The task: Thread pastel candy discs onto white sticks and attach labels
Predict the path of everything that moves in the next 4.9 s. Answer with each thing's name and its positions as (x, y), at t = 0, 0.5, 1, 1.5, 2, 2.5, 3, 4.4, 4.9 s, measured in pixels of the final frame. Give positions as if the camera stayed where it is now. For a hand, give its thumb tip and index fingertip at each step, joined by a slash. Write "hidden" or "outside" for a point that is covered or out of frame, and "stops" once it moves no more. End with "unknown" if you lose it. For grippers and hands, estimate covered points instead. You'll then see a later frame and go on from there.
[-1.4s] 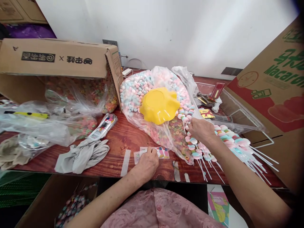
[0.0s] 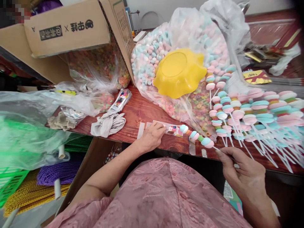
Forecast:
pastel candy skewer: (199, 137) (199, 138) (196, 138) (193, 137) (188, 137) (177, 136) (176, 138) (170, 134) (173, 144)
clear printed candy wrapper: (169, 128) (170, 129) (168, 128) (166, 128) (167, 130) (167, 132) (169, 137) (172, 132) (173, 142)
left hand: (163, 131)/(166, 132) (163, 135)/(165, 134) (160, 129)/(162, 131) (163, 129)/(163, 131) (164, 131)/(164, 132) (165, 134)/(166, 133) (176, 150)/(167, 141) (179, 123)/(178, 125) (183, 129)/(178, 136)
right hand: (218, 153)/(218, 155) (218, 154)/(219, 156) (216, 153)/(216, 156) (213, 151)/(213, 153) (210, 145)/(209, 149) (199, 141)/(196, 145) (203, 144)/(197, 148) (193, 128)/(193, 118) (185, 126)/(180, 127)

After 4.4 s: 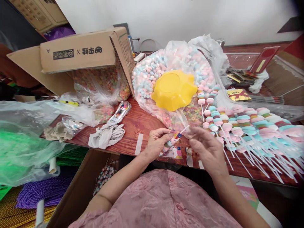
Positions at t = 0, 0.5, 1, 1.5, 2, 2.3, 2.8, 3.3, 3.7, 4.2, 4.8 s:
pastel candy skewer: (168, 144) (171, 154) (164, 159) (161, 147) (160, 143) (159, 140) (158, 151) (171, 156) (164, 158) (162, 153) (164, 158)
clear printed candy wrapper: (170, 142) (171, 153) (164, 159) (161, 147) (160, 142) (160, 139) (159, 151) (172, 155) (165, 157) (163, 152) (164, 158)
gold twist tie: hidden hidden hidden hidden hidden hidden hidden hidden (179, 152) (182, 145) (170, 140)
left hand: (175, 134)/(175, 136) (180, 140)/(175, 147) (179, 150)/(177, 157) (177, 140)/(173, 146) (178, 140)/(178, 143) (167, 135)/(164, 140) (170, 142)/(166, 145) (185, 146)/(181, 150) (176, 146)/(174, 150) (173, 141)/(173, 145) (175, 144)/(173, 151)
right hand: (188, 139)/(188, 130) (181, 137)/(176, 138) (183, 148)/(180, 150) (180, 137)/(174, 135) (182, 138)/(185, 146) (198, 146)/(193, 148) (200, 147)/(196, 151) (186, 148)/(184, 151) (180, 156)/(184, 151) (186, 151)/(184, 150) (175, 143)/(172, 140)

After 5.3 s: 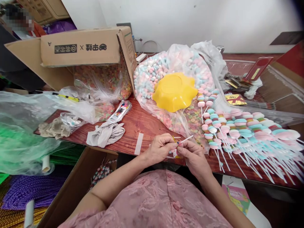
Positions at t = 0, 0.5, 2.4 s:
pastel candy skewer: (171, 150) (159, 166) (151, 140)
clear printed candy wrapper: (172, 149) (160, 167) (151, 141)
gold twist tie: (177, 140) (177, 162) hidden
left hand: (179, 146)/(174, 152) (177, 171)/(173, 171) unknown
right hand: (177, 148)/(178, 150) (185, 172)/(175, 174) (161, 154)/(161, 156)

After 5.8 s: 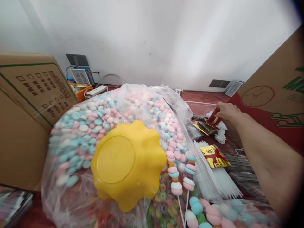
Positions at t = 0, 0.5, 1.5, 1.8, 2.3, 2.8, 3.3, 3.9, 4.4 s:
right hand: (214, 112)/(220, 109) outside unknown

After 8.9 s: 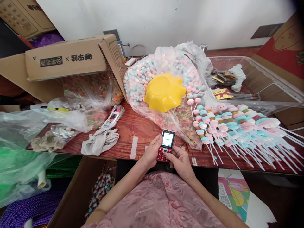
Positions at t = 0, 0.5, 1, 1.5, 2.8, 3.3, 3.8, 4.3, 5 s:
red keypad mobile phone: (166, 146) (165, 146) (165, 147) (165, 146) (170, 128) (168, 126) (167, 132) (166, 136) (166, 137)
left hand: (164, 137)/(169, 136) (163, 137)/(168, 137) (164, 137)/(168, 137) (163, 137)/(169, 137) (163, 116)/(171, 118) (163, 114)/(170, 115) (163, 121)/(169, 120) (162, 125)/(167, 126) (161, 126)/(167, 126)
right hand: (164, 152)/(163, 150) (169, 151)/(163, 152) (167, 151)/(164, 154) (166, 151)/(163, 150) (166, 134)/(168, 128) (165, 131)/(167, 125) (163, 136)/(166, 127) (163, 141)/(165, 135) (162, 142)/(165, 136)

